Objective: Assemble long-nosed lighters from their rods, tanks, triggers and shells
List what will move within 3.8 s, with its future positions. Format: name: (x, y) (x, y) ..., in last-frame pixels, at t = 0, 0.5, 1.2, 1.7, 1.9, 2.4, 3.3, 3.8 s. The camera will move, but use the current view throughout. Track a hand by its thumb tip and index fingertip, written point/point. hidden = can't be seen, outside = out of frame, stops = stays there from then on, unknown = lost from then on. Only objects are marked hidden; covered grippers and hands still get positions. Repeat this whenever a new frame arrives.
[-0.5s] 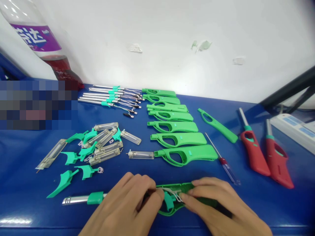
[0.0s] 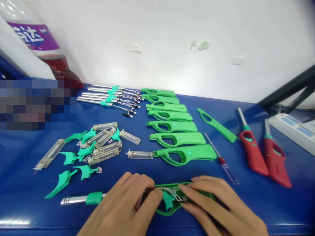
left hand: (157, 208)/(161, 194) (145, 200)/(161, 192) (143, 195)/(159, 191) (143, 199)/(159, 194) (141, 195)/(159, 194) (142, 191)/(159, 196) (141, 194)/(160, 193) (144, 195)/(166, 192)

